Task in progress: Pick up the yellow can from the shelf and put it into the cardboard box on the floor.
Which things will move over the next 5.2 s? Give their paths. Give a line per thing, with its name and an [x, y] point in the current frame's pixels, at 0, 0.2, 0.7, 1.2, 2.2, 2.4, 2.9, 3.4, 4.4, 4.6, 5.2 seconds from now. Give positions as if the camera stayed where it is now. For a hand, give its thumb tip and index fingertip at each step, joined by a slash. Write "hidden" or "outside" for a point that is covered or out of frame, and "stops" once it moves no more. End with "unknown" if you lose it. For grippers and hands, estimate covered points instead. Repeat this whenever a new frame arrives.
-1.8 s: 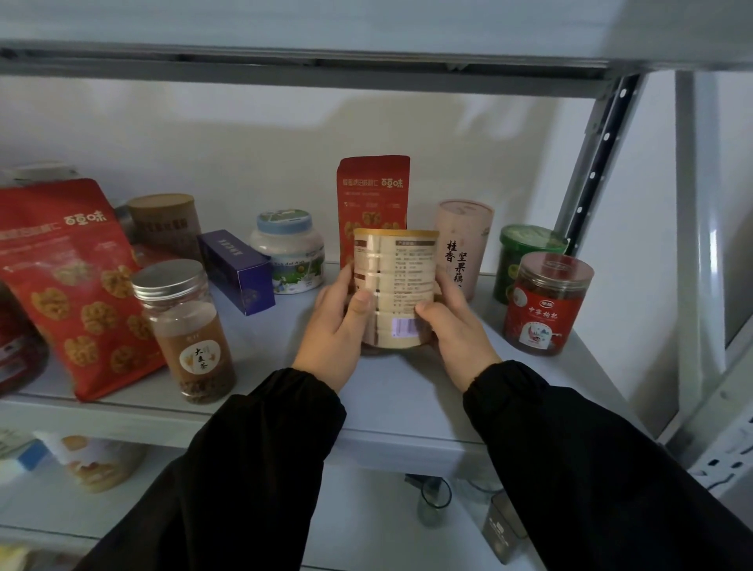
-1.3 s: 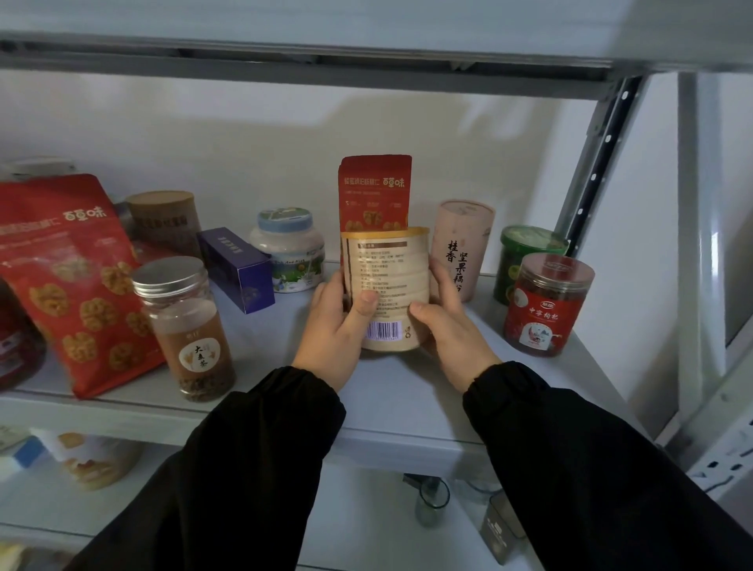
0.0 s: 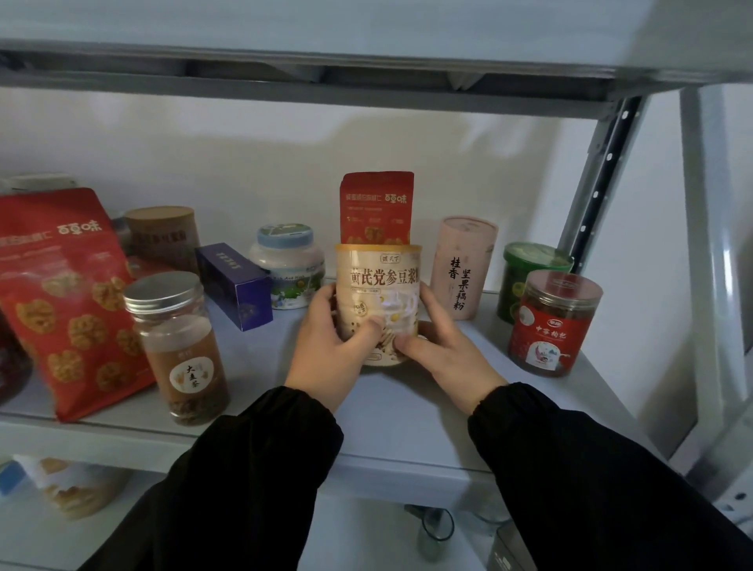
yellow can: [378, 304] [380, 305] [401, 306] [342, 371] hidden hidden hidden outside outside outside outside
left hand: [377, 321]/[361, 288] [378, 324]/[362, 293] [386, 331]/[378, 282] [330, 395]/[286, 341] unknown
right hand: [388, 340]/[405, 276] [388, 340]/[408, 279] [396, 340]/[419, 284] [354, 404]/[350, 313] unknown

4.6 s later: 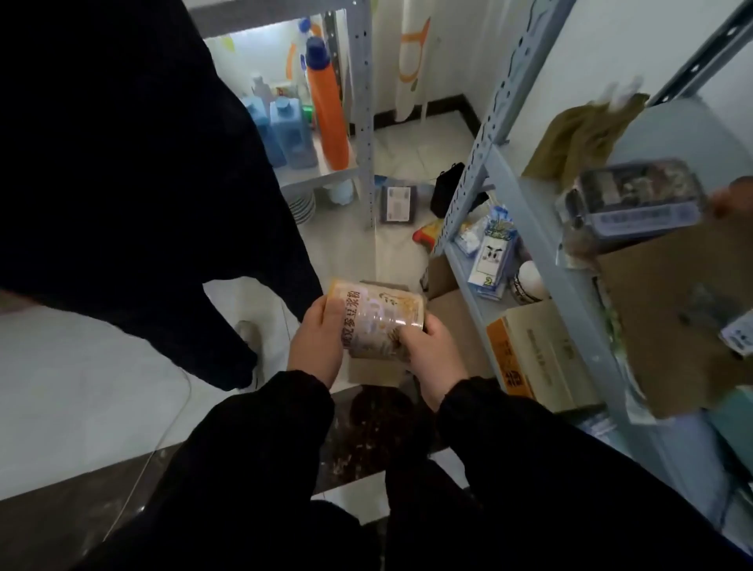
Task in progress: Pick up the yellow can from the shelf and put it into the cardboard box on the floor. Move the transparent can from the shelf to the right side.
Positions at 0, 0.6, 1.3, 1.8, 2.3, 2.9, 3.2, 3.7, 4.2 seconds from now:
yellow can: [375, 320] [366, 274] [376, 294] [368, 291] [340, 288] stops
left hand: [337, 294]/[351, 303] [347, 273]/[356, 284] [368, 304]/[368, 303] [365, 303]/[359, 290] [336, 318]/[321, 300] [346, 340]/[342, 320] [347, 347]/[337, 334] [333, 310]/[317, 288] [275, 260]/[250, 226]
right hand: [395, 327]/[387, 311] [381, 295]/[383, 300] [388, 311]/[387, 313] [379, 301]/[379, 296] [360, 307]/[359, 289] [373, 328]/[369, 308] [379, 340]/[384, 324] [352, 316]/[353, 288] [312, 274]/[310, 233]

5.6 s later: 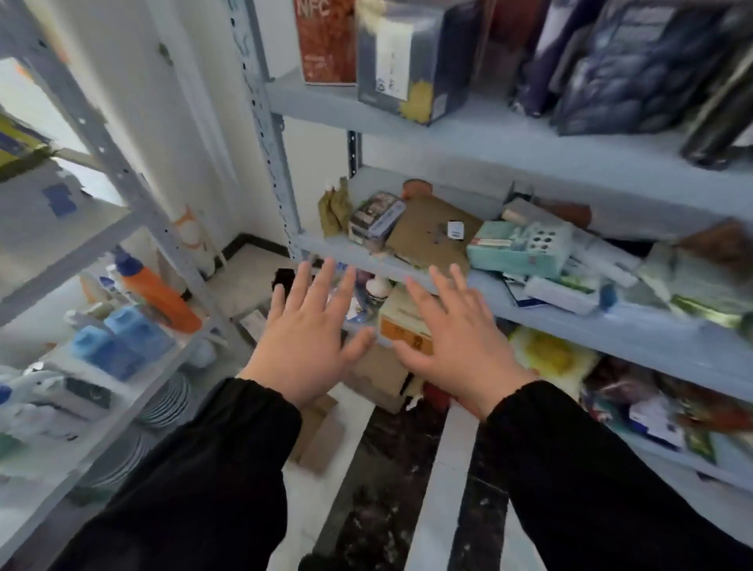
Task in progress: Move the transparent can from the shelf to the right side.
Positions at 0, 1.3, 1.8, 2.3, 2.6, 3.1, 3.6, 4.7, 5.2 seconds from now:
left hand: [376, 321]/[350, 262] outside outside outside outside outside outside outside outside
right hand: [393, 336]/[409, 269] outside outside outside outside outside outside outside outside

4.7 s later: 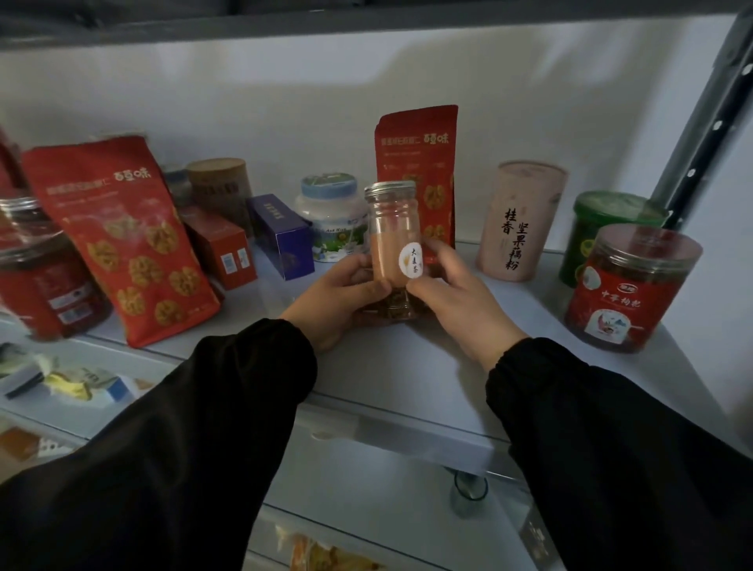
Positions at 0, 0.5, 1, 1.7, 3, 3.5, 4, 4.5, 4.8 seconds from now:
transparent can with silver lid: [397, 250] [398, 252] [393, 251] [394, 251] [393, 254] [413, 267] [570, 321] [646, 325] [642, 327]
left hand: [389, 287]/[391, 270] [382, 273]/[388, 260] [375, 269]/[391, 262] [374, 269]/[391, 262] [366, 263]/[380, 266] [387, 286]/[390, 301] [416, 350]/[433, 339] [427, 367]/[459, 331] [429, 358]/[453, 328]
right hand: [401, 278]/[406, 234] [388, 281]/[407, 232] [396, 286]/[420, 225] [393, 288]/[414, 233] [395, 294]/[419, 251] [387, 315]/[421, 277] [530, 363]/[591, 345] [601, 366]/[657, 380] [590, 374]/[694, 382]

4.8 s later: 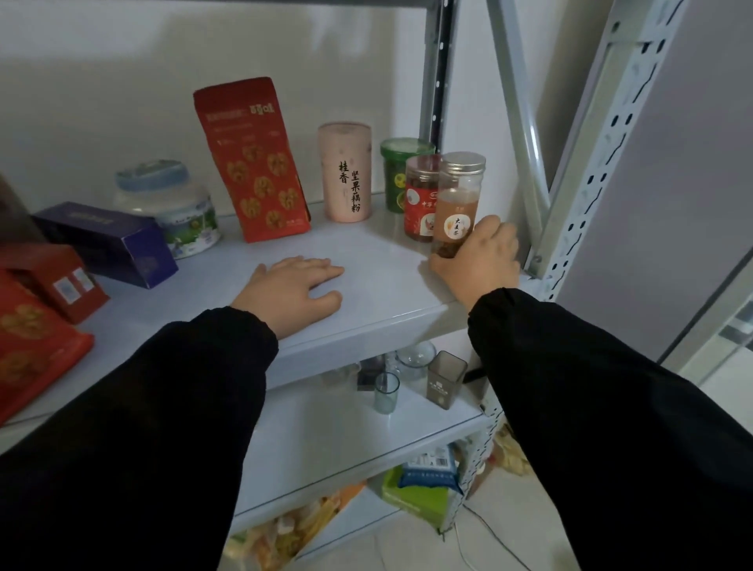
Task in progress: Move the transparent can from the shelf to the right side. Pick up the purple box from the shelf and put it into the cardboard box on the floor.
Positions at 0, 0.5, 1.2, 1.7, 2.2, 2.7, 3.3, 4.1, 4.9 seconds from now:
transparent can with silver lid: [456, 205] [437, 212] stops
purple box: [108, 243] [108, 243] [108, 243] [117, 244] [182, 256] [275, 258] [275, 253] [279, 251] [282, 249]
left hand: [336, 291]/[341, 264] [303, 299]/[298, 268] [206, 321]/[195, 297] [204, 322]/[195, 297] [202, 322]/[195, 307] [204, 261]/[188, 252] [200, 253]/[203, 242] [195, 253]/[181, 238] [201, 244]/[202, 235]
right hand: [435, 256]/[481, 236] [334, 297]/[339, 269] [186, 282]/[190, 262] [141, 261]/[143, 233] [203, 253]/[223, 229] [320, 234]/[325, 228] [313, 227]/[309, 217] [320, 226]/[318, 212] [344, 204]/[328, 213]

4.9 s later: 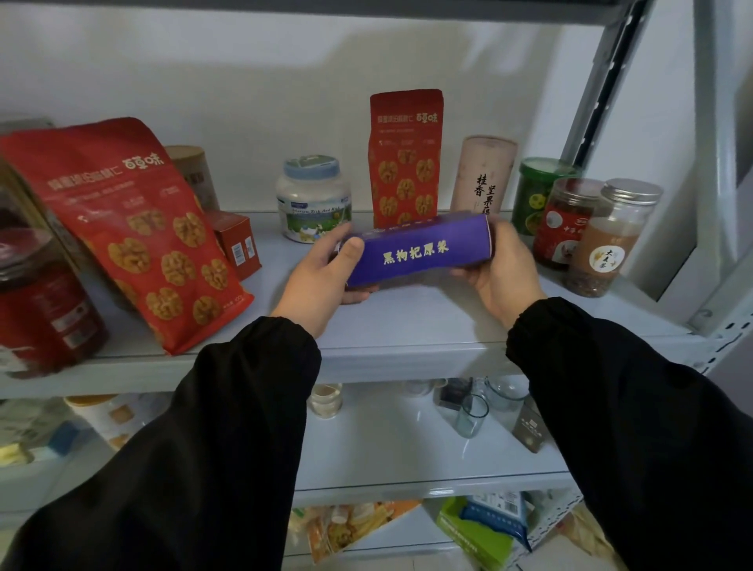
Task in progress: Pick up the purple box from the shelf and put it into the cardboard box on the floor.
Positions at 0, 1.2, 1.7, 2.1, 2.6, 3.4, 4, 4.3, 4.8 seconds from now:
purple box: [412, 251] [387, 243] [398, 241] [410, 242] [408, 244] [389, 256] [397, 246] [304, 308] outside
left hand: [358, 233]/[352, 225] [380, 259]/[367, 234] [353, 241]/[327, 222] [369, 256]/[339, 242] [367, 257]/[331, 244] [420, 299]/[373, 231] [362, 262]/[355, 261] [215, 373]/[232, 347] unknown
right hand: [487, 217]/[464, 223] [404, 282]/[404, 230] [434, 249]/[442, 220] [460, 222]/[464, 206] [455, 223]/[452, 232] [412, 282]/[399, 225] [416, 258]/[428, 213] [369, 293]/[342, 260] outside

